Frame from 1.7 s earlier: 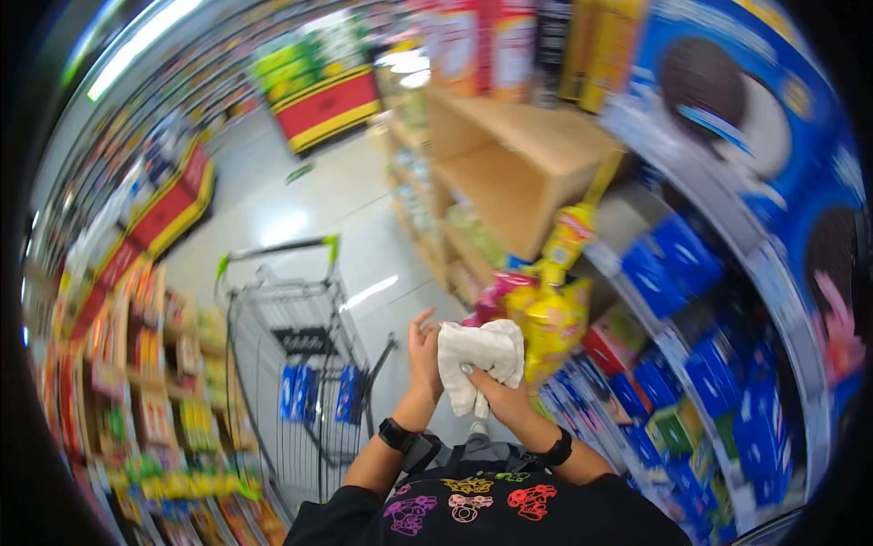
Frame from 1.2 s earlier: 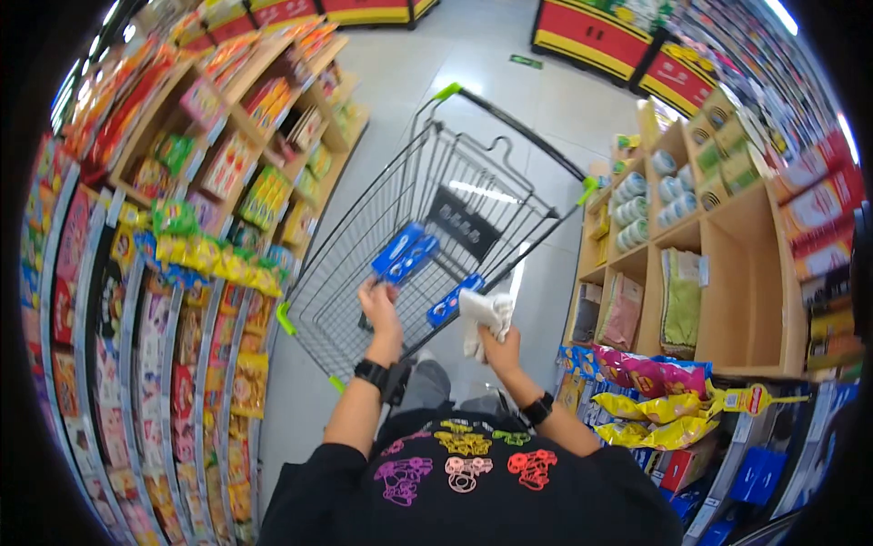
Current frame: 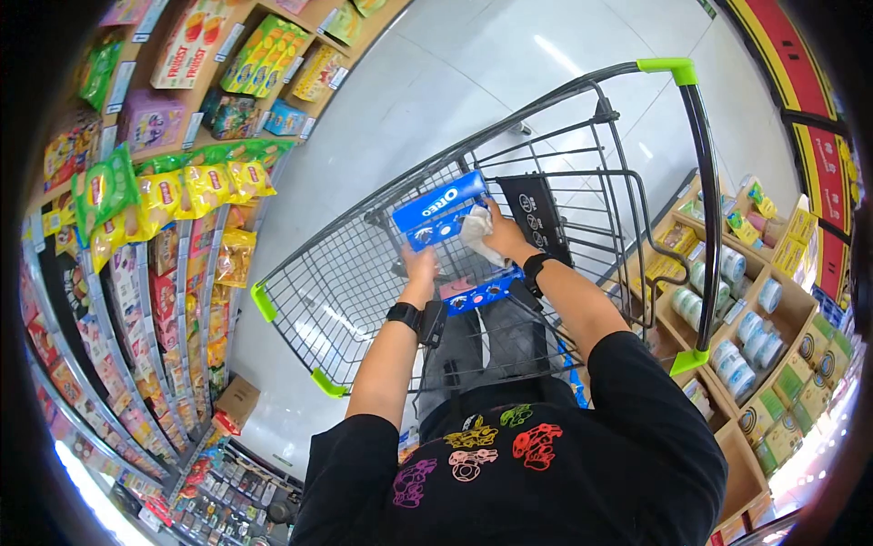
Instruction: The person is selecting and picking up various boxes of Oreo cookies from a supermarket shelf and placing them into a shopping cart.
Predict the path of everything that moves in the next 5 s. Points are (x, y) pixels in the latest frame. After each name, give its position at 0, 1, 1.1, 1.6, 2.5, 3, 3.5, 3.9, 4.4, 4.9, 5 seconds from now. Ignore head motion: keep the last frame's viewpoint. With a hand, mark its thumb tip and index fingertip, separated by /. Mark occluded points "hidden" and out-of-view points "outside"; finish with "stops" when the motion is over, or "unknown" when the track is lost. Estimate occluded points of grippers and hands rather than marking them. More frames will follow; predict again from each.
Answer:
white cleaning cloth: (479, 232) (462, 258) (449, 265) (339, 340) (539, 527) outside outside outside outside outside outside
blue original Oreo box: (445, 228) (442, 243) (428, 246) (332, 350) (470, 516) (517, 538) (523, 537) outside outside outside outside
left hand: (432, 247)/(411, 241) (448, 251)/(442, 240) (437, 261)/(434, 255) (322, 348)/(324, 330) (476, 510)/(495, 493) (540, 532)/(542, 522) (538, 529)/(535, 518) outside outside outside outside
right hand: (488, 237)/(488, 201) (473, 259)/(472, 236) (463, 269)/(456, 248) (362, 348)/(332, 324) (523, 527)/(542, 525) (514, 545)/(540, 545) outside/(548, 543) outside outside outside outside

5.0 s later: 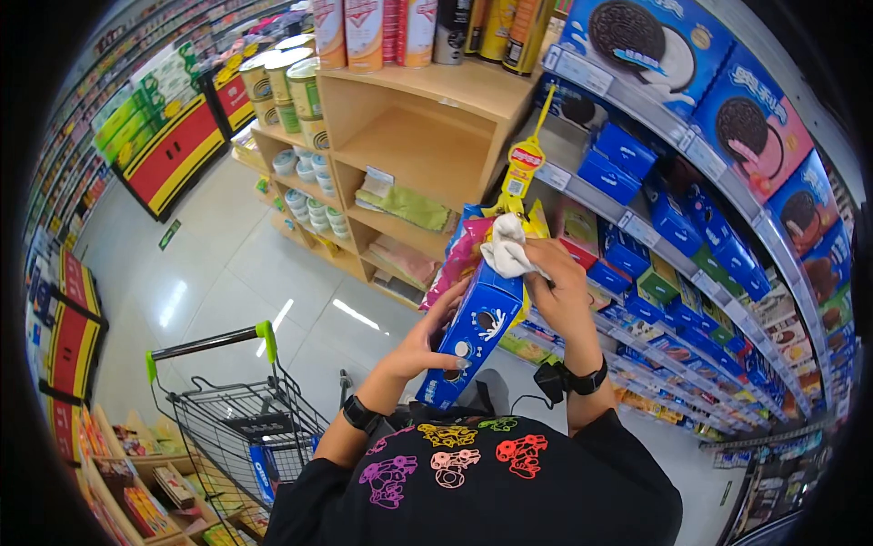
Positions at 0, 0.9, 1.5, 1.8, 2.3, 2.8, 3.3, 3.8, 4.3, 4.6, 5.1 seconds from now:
white cleaning cloth: (507, 247) (516, 387) (599, 443) (615, 462) (646, 487) (627, 525) (666, 482) (593, 508) (621, 479) (654, 380) (664, 301)
blue original Oreo box: (472, 334) (470, 383) (533, 449) (556, 479) (611, 488) (611, 458) (605, 439) (598, 438) (632, 382) (678, 269) (676, 225)
left hand: (465, 367)/(468, 283) (455, 402)/(470, 392) (538, 453)/(543, 447) (572, 477)/(575, 471) (613, 480)/(626, 468) (629, 446)/(637, 452) (617, 430)/(634, 421) (623, 444)/(638, 431) (632, 402)/(627, 370) (676, 364)/(676, 276) (671, 263)/(672, 190)
right hand: (531, 276)/(521, 250) (501, 401)/(502, 367) (603, 455)/(608, 439) (620, 477)/(618, 469) (648, 497)/(647, 497) (646, 518)/(641, 521) (661, 500)/(665, 495) (619, 473)/(601, 466) (643, 451)/(632, 430) (686, 347)/(673, 328) (705, 272)/(681, 258)

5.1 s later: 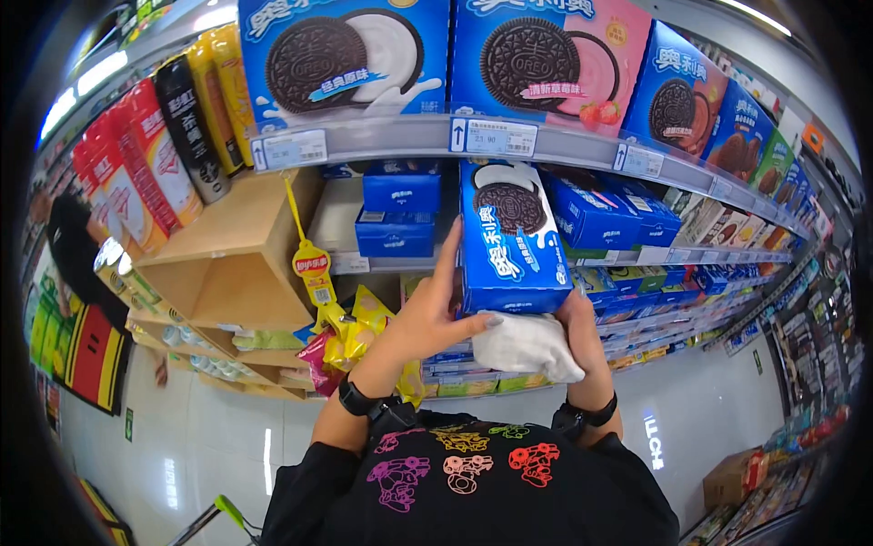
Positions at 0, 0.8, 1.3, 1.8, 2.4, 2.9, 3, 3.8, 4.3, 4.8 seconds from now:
white cleaning cloth: (527, 345) (505, 348) (637, 482) outside hidden hidden hidden hidden outside outside
blue original Oreo box: (510, 235) (517, 209) stops
left hand: (496, 318)/(457, 220) (487, 296)/(468, 245) (448, 458)/(439, 440) outside outside outside outside outside outside outside
right hand: (566, 281)/(529, 278) (517, 322)/(506, 279) (690, 420)/(666, 425) outside unknown

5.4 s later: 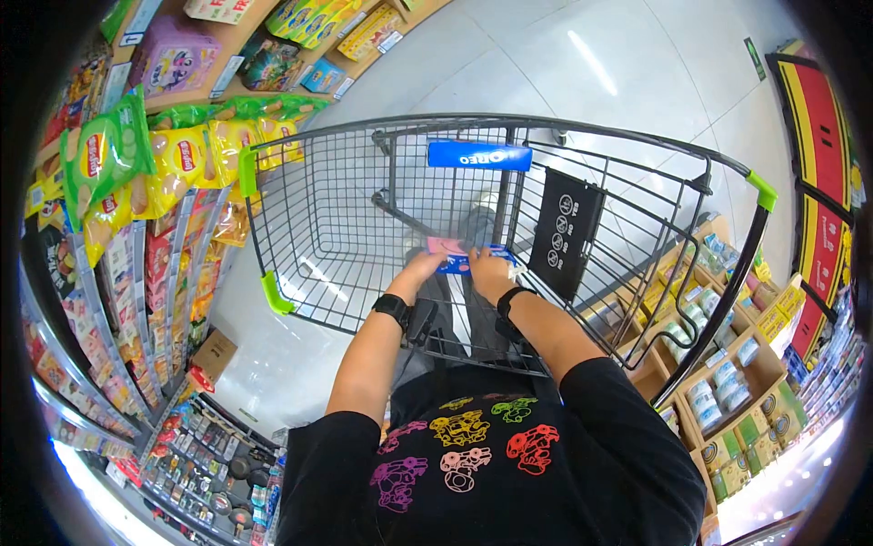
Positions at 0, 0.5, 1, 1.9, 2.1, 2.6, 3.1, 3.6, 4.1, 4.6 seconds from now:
white cleaning cloth: hidden hidden (511, 361) outside outside outside outside outside outside outside
pink and blue strawberry Oreo box: (469, 258) (456, 247) (466, 277) outside outside outside outside outside outside outside
left hand: (444, 254)/(444, 261) (441, 240)/(431, 227) (450, 285)/(444, 240) (352, 537)/outside outside outside outside outside outside outside
right hand: (479, 271)/(476, 248) (474, 273)/(481, 252) (491, 338)/(499, 292) outside outside outside outside outside outside outside

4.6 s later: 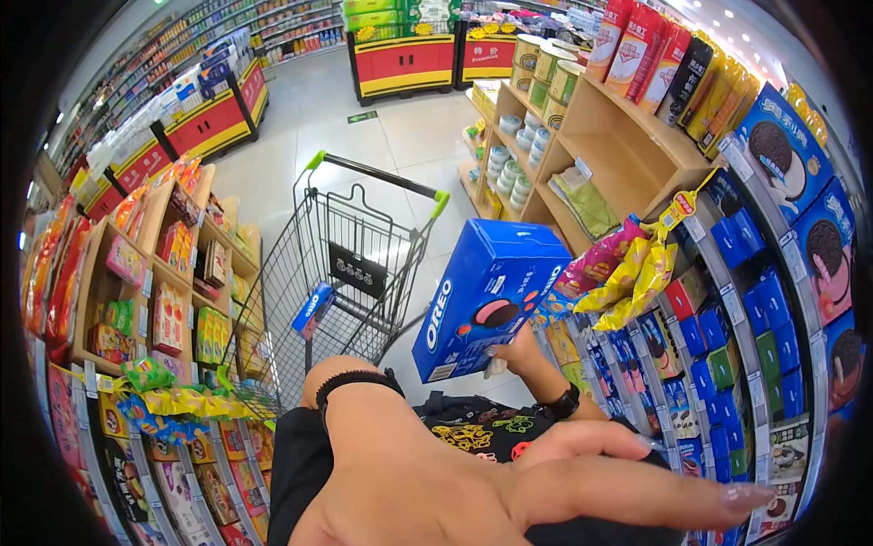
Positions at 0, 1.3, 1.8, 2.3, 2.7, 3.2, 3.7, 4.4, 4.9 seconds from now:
white cleaning cloth: (495, 366) (520, 280) (516, 255) (542, 250) (500, 242) (483, 237) (438, 278) (349, 307) (359, 321)
pink and blue strawberry Oreo box: (488, 298) (466, 275) (467, 273) (486, 264) (463, 286) (470, 309) (408, 289) (343, 311) (362, 313)
left hand: outside/(596, 493) (423, 286)/(461, 283) (435, 293)/(457, 288) (414, 285)/(446, 262) (423, 285)/(462, 280) (444, 309)/(471, 300) (383, 298)/(379, 265) (318, 355)/(326, 304) (336, 356)/(340, 315)
right hand: (484, 352)/(482, 307) (516, 306)/(522, 259) (508, 292)/(523, 235) (508, 268)/(525, 223) (496, 286)/(490, 257) (484, 293)/(470, 261) (404, 340)/(446, 254) (361, 354)/(342, 330) (379, 369)/(356, 345)

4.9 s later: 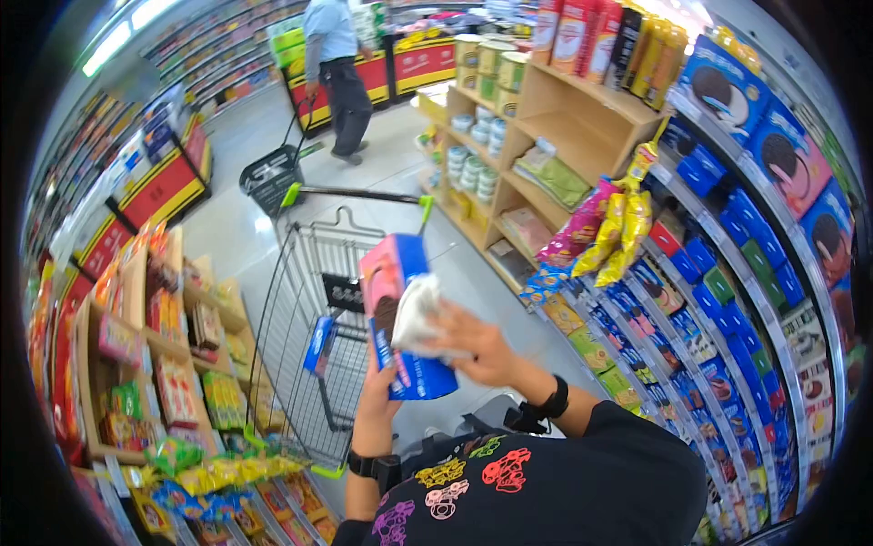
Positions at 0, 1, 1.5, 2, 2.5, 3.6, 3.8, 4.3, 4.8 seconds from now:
white cleaning cloth: (420, 317) (566, 285) (607, 248) (630, 248) (605, 234) (575, 281) (546, 250) (551, 247) (491, 293)
pink and blue strawberry Oreo box: (405, 317) (524, 326) (571, 288) (587, 309) (555, 307) (484, 273) (504, 292) (509, 295) (431, 249)
left hand: (395, 365)/(380, 326) (490, 312)/(520, 313) (557, 277)/(566, 283) (594, 293)/(589, 290) (569, 302)/(569, 279) (467, 284)/(487, 266) (491, 317)/(500, 258) (488, 332)/(499, 264) (414, 278)/(431, 248)
right hand: (451, 357)/(425, 340) (554, 306)/(567, 277) (611, 284)/(607, 260) (624, 276)/(624, 263) (600, 251)/(606, 251) (597, 276)/(592, 274) (562, 281)/(551, 261) (553, 283)/(557, 253) (489, 312)/(497, 287)

